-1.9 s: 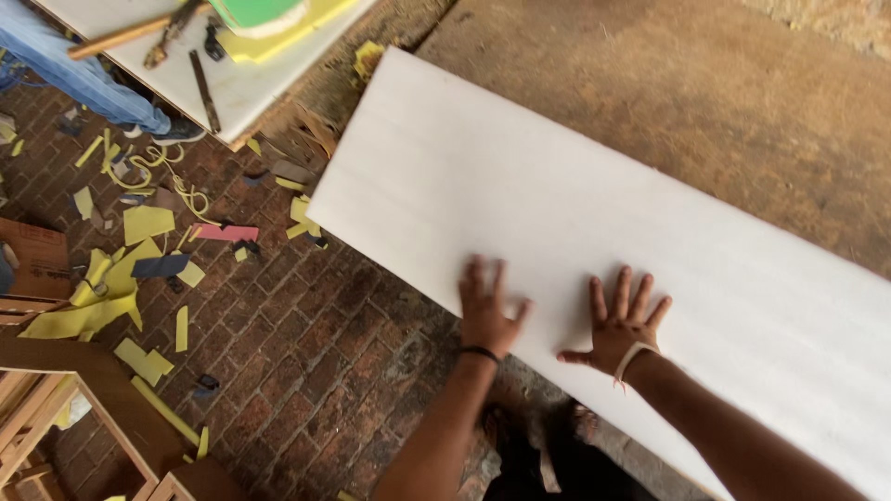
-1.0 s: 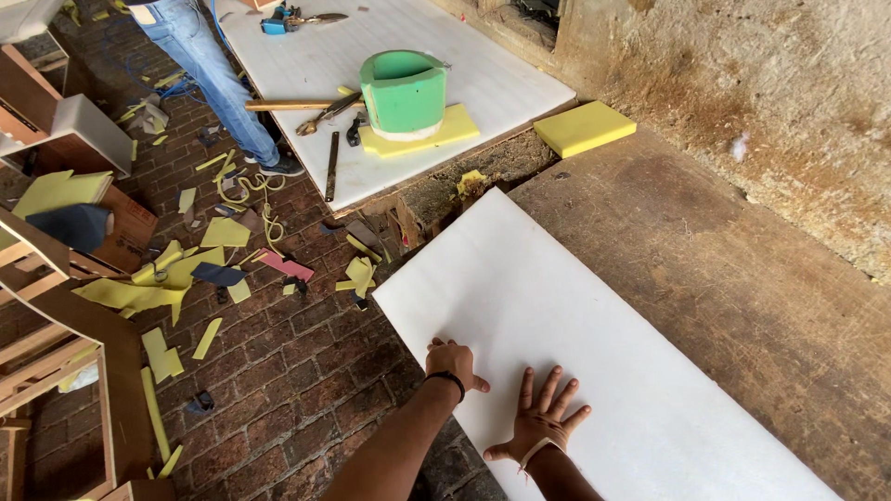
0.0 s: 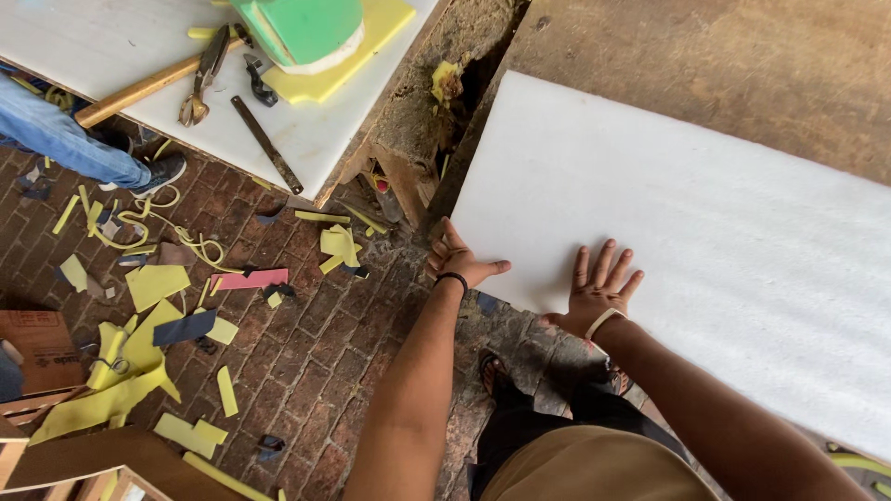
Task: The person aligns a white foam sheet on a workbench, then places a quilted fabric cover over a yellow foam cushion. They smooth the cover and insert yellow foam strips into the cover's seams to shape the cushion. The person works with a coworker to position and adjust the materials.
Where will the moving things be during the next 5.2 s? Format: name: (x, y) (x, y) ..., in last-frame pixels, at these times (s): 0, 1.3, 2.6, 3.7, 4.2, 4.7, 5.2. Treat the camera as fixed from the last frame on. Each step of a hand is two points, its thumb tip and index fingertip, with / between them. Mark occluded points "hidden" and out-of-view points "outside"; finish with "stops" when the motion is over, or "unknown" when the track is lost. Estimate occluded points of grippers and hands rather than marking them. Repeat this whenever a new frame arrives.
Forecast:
long white foam sheet: (696, 257) (778, 300) (775, 284) (710, 287) (765, 300) stops
left hand: (509, 267)/(439, 217) (589, 274)/(567, 196) (609, 296)/(580, 208) (538, 84)/(513, 110) (567, 230)/(563, 181) (560, 235)/(560, 190) (581, 269)/(566, 224)
right hand: (540, 320)/(584, 247) (606, 333)/(606, 302) (701, 156)/(729, 125) (560, 256)/(585, 214) (560, 253)/(585, 213) (581, 260)/(604, 223) (660, 289)/(690, 249)

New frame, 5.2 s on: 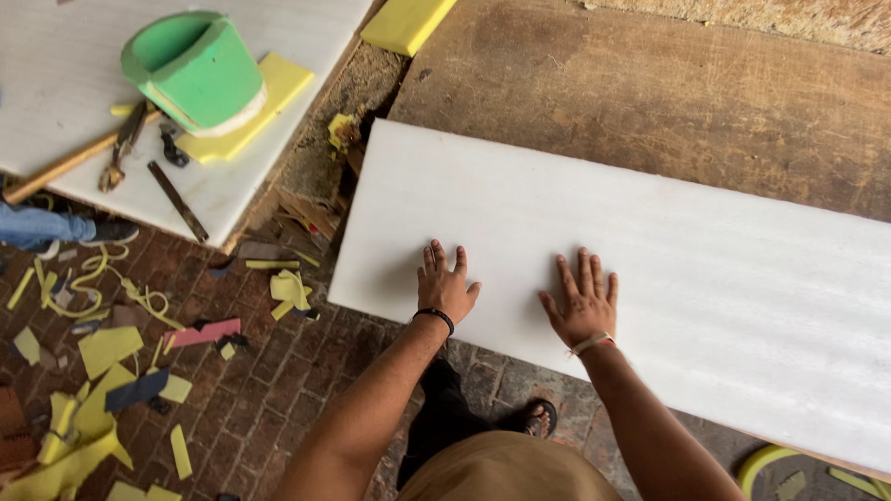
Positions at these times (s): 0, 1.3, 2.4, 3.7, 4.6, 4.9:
flat metal saw blade: (177, 200) (177, 200) (177, 200) (177, 200) (303, 160) (443, 173)
left hand: (476, 285)/(459, 247) (503, 292)/(505, 240) (537, 199)/(532, 192) (229, 237)/(212, 244) (329, 253)/(331, 251) (375, 251)/(371, 237)
right hand: (540, 293)/(560, 254) (546, 328)/(567, 271) (543, 340)/(568, 287) (371, 251)/(376, 233) (343, 230)/(343, 238) (460, 247)/(450, 252)

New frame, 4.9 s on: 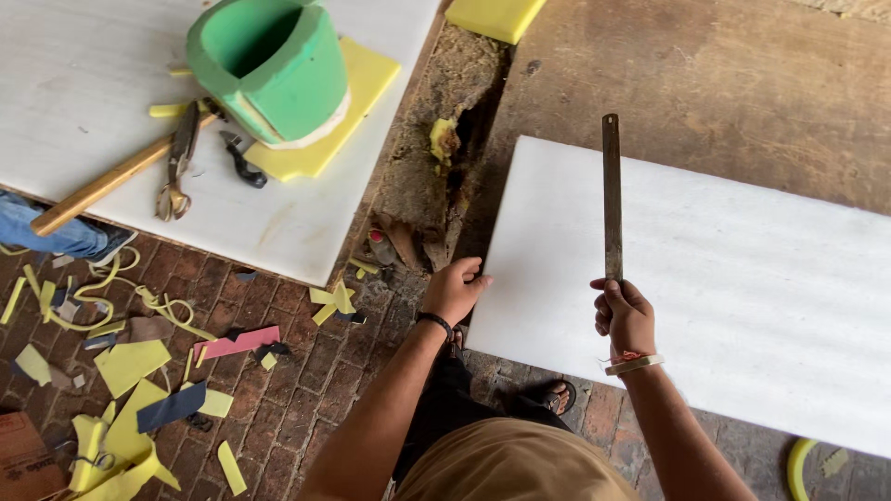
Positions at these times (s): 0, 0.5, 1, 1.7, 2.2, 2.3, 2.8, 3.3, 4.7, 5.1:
flat metal saw blade: (613, 206) (571, 186) (537, 158) (512, 307) (432, 274) (394, 270) (226, 203) stops
left hand: (489, 278)/(476, 260) (488, 257)/(481, 247) (524, 160)/(526, 156) (487, 212)/(492, 206) (377, 254)/(382, 250) (346, 262)/(351, 260) (352, 287)/(358, 285) (522, 305)/(524, 296) (474, 285)/(470, 270) (432, 270)/(431, 260)
right hand: (609, 282)/(593, 286) (592, 257)/(592, 240) (573, 176)/(571, 171) (538, 312)/(538, 305) (467, 282)/(467, 278) (432, 275)/(432, 272) (429, 274)/(426, 270) (627, 359)/(618, 350) (592, 303)/(580, 299) (556, 295)/(545, 291)

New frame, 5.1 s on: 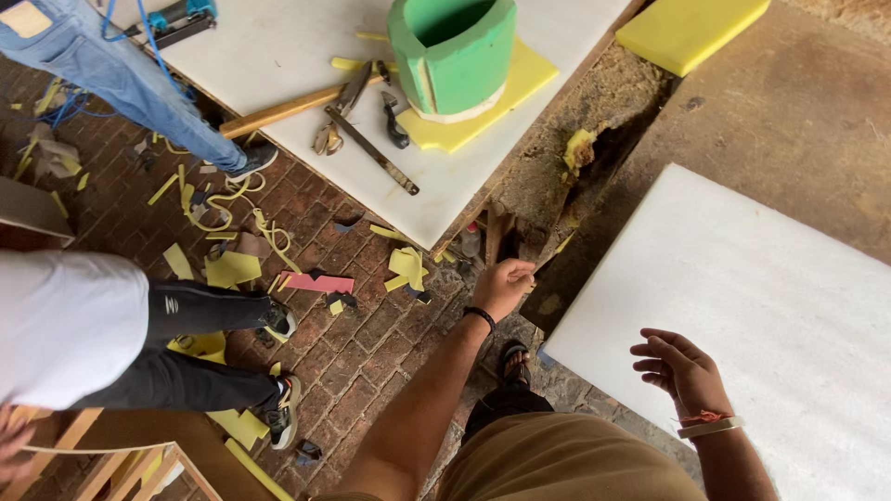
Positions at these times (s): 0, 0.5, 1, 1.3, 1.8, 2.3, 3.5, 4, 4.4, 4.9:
left hand: (532, 275)/(532, 266) (623, 336)/(632, 308) (642, 377)/(633, 323) (703, 455)/(716, 407) outside/(835, 493) outside outside outside outside outside
right hand: (656, 340)/(643, 332) (746, 421)/(728, 407) outside outside outside outside outside outside outside outside

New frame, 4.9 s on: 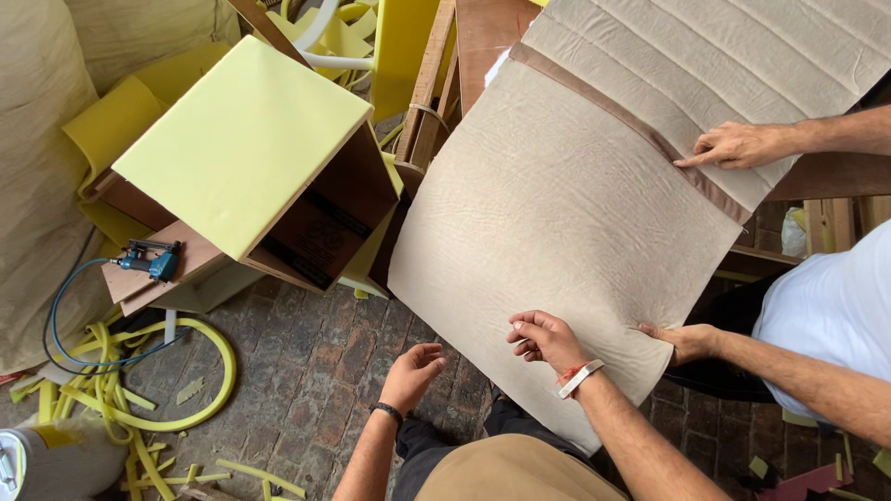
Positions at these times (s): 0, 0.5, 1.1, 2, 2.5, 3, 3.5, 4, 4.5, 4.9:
left hand: (443, 360)/(438, 347) (455, 360)/(451, 346) (462, 362)/(456, 348) (465, 346)/(458, 333) (458, 346)/(451, 334) (459, 347)/(452, 336) (458, 365)/(444, 355) (473, 363)/(460, 353) (471, 329)/(473, 304) (471, 331)/(477, 316)
right hand: (519, 323)/(512, 324) (546, 336)/(537, 336) (549, 335)/(541, 337) (540, 321)/(532, 324) (527, 316)/(519, 319) (527, 317)/(519, 319) (528, 323)/(519, 325) (534, 329)/(527, 329) (515, 339)/(509, 333) (525, 340)/(518, 333)

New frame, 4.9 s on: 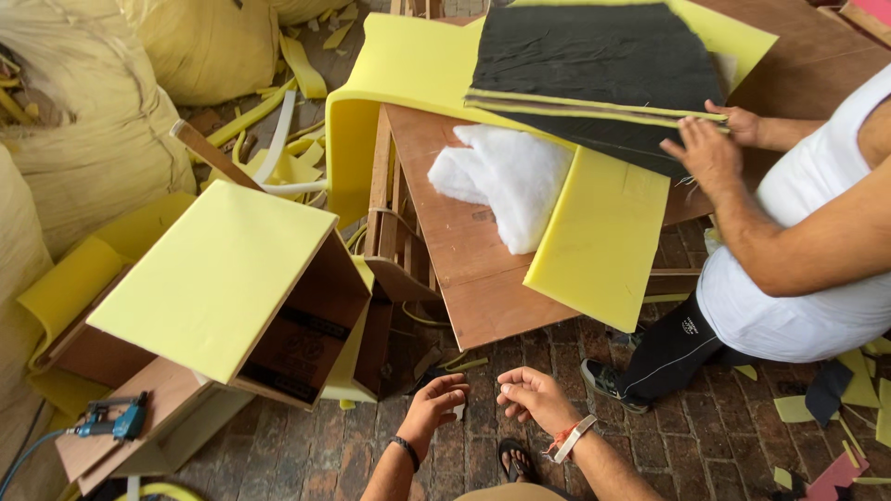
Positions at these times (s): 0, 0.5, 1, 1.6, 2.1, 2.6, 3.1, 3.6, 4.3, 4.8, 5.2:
beige quilted fabric cover with black backing: (592, 84) (592, 84) (592, 84) (592, 84) (592, 84) (545, 195) (542, 229) (526, 241) stops
left hand: (459, 391)/(462, 378) (466, 380)/(468, 373) (478, 374)/(476, 365) (437, 327)/(440, 321) (414, 282)/(431, 283) (370, 274)/(373, 288) (500, 242)/(492, 213) (479, 300)/(471, 305) (471, 306)/(466, 316) stops
right hand: (509, 386)/(502, 383) (536, 363)/(528, 361) (537, 335)/(529, 339) (508, 310)/(502, 312) (500, 307)/(495, 306) (566, 203)/(566, 174) (488, 290)/(488, 286) (507, 252)/(535, 214) (498, 249)/(524, 210) (501, 254)/(524, 214) (507, 280)/(525, 241)

